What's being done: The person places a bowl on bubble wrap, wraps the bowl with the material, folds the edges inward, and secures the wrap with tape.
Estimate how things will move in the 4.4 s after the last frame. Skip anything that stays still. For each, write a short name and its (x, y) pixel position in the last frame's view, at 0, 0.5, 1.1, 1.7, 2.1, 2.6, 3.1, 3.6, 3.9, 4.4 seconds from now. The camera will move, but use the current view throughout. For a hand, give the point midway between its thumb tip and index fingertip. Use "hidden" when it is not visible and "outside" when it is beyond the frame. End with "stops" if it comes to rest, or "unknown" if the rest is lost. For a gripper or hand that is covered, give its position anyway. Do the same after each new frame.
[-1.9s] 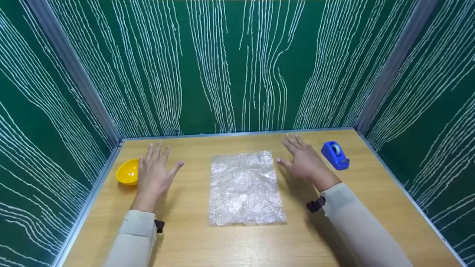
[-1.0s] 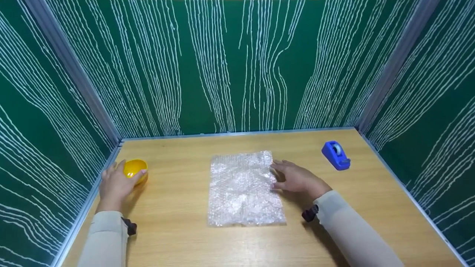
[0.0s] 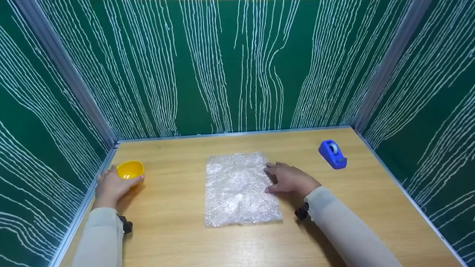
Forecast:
yellow bowl: (130, 171) (133, 173) (161, 163) (208, 163) (231, 174) (238, 180) stops
left hand: (138, 170) (145, 173) (169, 161) (218, 160) (240, 170) (248, 176) (244, 177) stops
right hand: (273, 178) (273, 179) (272, 179) (272, 180) (271, 180) (270, 180) (270, 180) (270, 179) (275, 179) (281, 198)

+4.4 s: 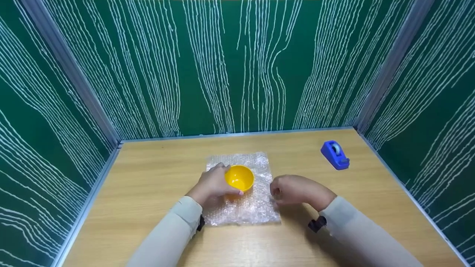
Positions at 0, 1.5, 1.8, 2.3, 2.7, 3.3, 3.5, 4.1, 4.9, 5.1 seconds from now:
left hand: (246, 179) (246, 179) (246, 179) (246, 179) (246, 180) (244, 174) (242, 169) stops
right hand: (283, 198) (280, 207) (276, 197) (271, 188) (262, 177) (251, 168) (248, 169) (248, 170) (275, 154) (274, 155)

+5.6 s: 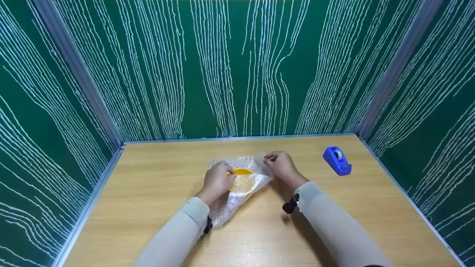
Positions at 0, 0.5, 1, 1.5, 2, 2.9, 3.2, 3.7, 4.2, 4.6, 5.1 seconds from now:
bubble wrap sheet: (238, 188) (238, 188) (239, 188) (239, 188) (238, 190) (236, 192) (230, 193) stops
left hand: (244, 175) (244, 175) (244, 175) (244, 174) (245, 174) (245, 175) (237, 164) (216, 163) (221, 165) (226, 160) (232, 157)
right hand: (274, 159) (274, 157) (272, 157) (265, 163) (256, 172) (254, 187) stops

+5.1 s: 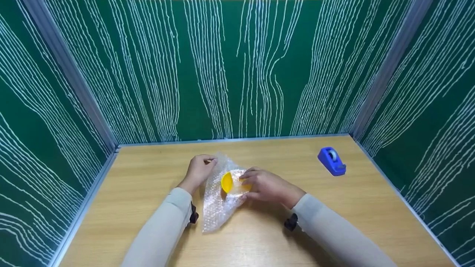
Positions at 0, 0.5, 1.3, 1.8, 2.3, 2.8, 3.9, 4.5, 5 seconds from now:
bubble wrap sheet: (223, 192) (225, 194) (230, 196) (230, 196) (230, 196) (228, 196) (230, 194) (230, 193) (232, 187)
left hand: (227, 158) (239, 162) (249, 182) (248, 183) (237, 187) (223, 206) (226, 215) (225, 207) (233, 197)

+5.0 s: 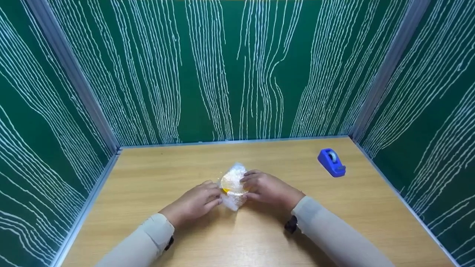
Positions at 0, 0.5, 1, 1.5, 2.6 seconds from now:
left hand: (234, 198) (238, 183) (241, 179) (241, 183) (243, 193)

